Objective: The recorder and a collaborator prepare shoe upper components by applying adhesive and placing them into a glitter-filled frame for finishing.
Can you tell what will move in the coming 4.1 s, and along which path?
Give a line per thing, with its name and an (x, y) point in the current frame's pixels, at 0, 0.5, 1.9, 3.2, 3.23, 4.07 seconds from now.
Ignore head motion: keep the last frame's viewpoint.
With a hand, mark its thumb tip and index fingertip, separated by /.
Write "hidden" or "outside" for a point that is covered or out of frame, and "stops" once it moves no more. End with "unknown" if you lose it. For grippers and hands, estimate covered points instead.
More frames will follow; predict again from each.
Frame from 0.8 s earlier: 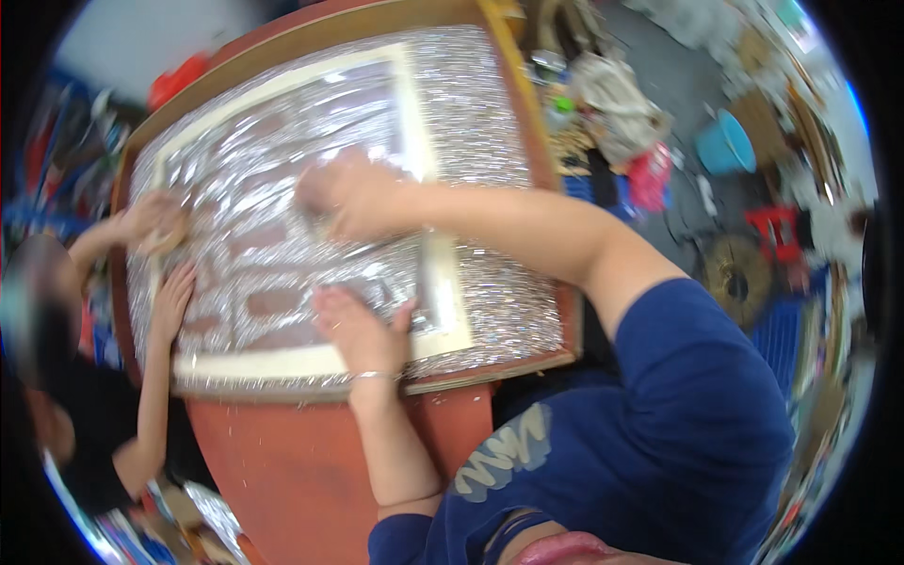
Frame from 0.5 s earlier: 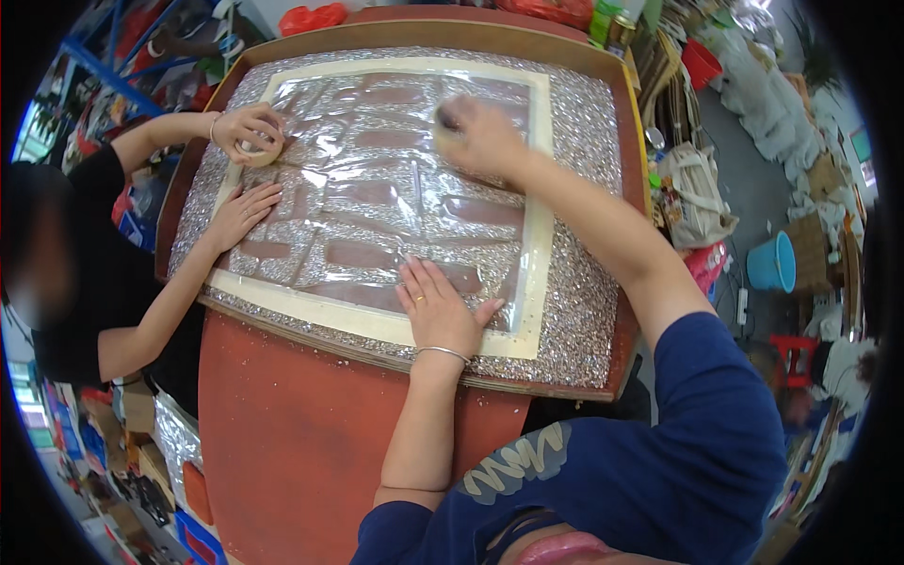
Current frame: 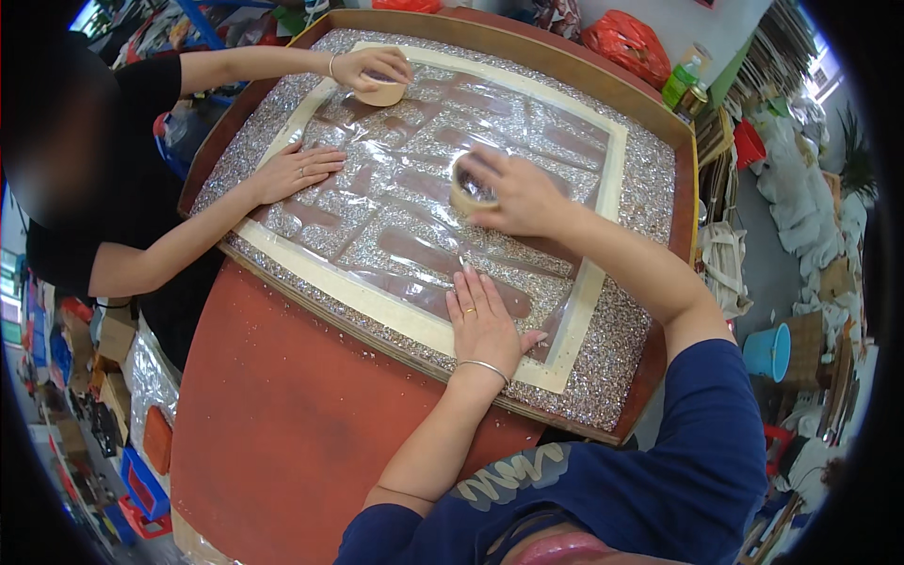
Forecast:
roll of beige tape: (475, 185) (425, 98) (450, 178) (584, 152) (594, 134) (410, 122)
right hand: (484, 188)/(478, 148) (419, 123)/(426, 84) (452, 190)/(457, 156) (577, 179)/(592, 138) (582, 155)/(602, 121) (388, 142)/(397, 122)

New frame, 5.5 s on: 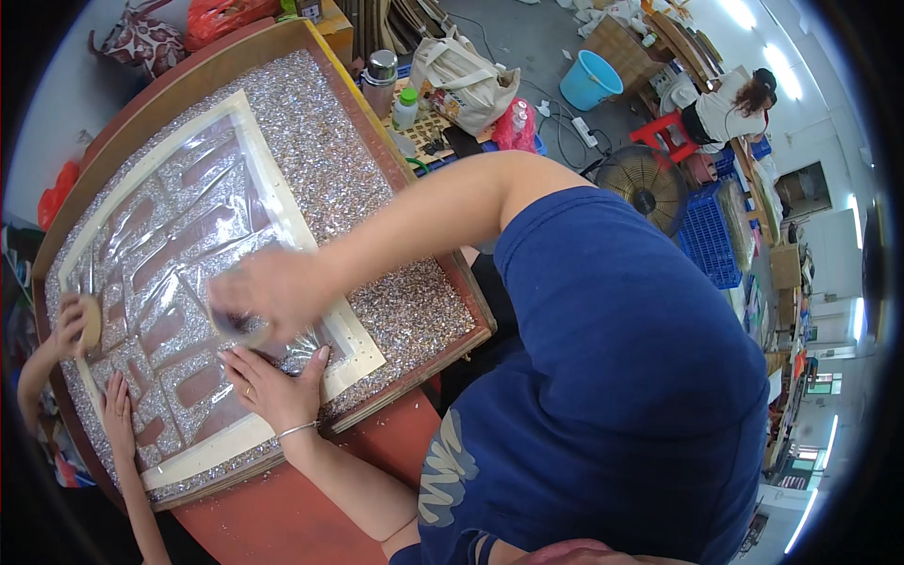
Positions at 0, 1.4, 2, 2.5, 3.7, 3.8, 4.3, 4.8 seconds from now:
roll of beige tape: (240, 316) (179, 144) (141, 425) (203, 319) (214, 386) (195, 269) (272, 105) (272, 105)
clear plastic template sheet with cream tape border: (191, 282) (191, 282) (191, 282) (191, 282) (191, 282) (191, 282) (168, 348) (145, 302)
left hand: (321, 356)/(232, 344) (333, 355)/(238, 368) (331, 350)/(241, 365) (288, 365)/(231, 356) (237, 403)/(210, 405) (242, 404)/(222, 402) (304, 354)/(241, 375) (325, 323)/(250, 335)
right hand: (271, 342)/(217, 302) (188, 156)/(195, 111) (172, 415)/(130, 392) (242, 304)/(186, 268) (242, 377)/(199, 351) (216, 279)/(196, 255) (217, 164)/(222, 157) (208, 128)/(217, 102)

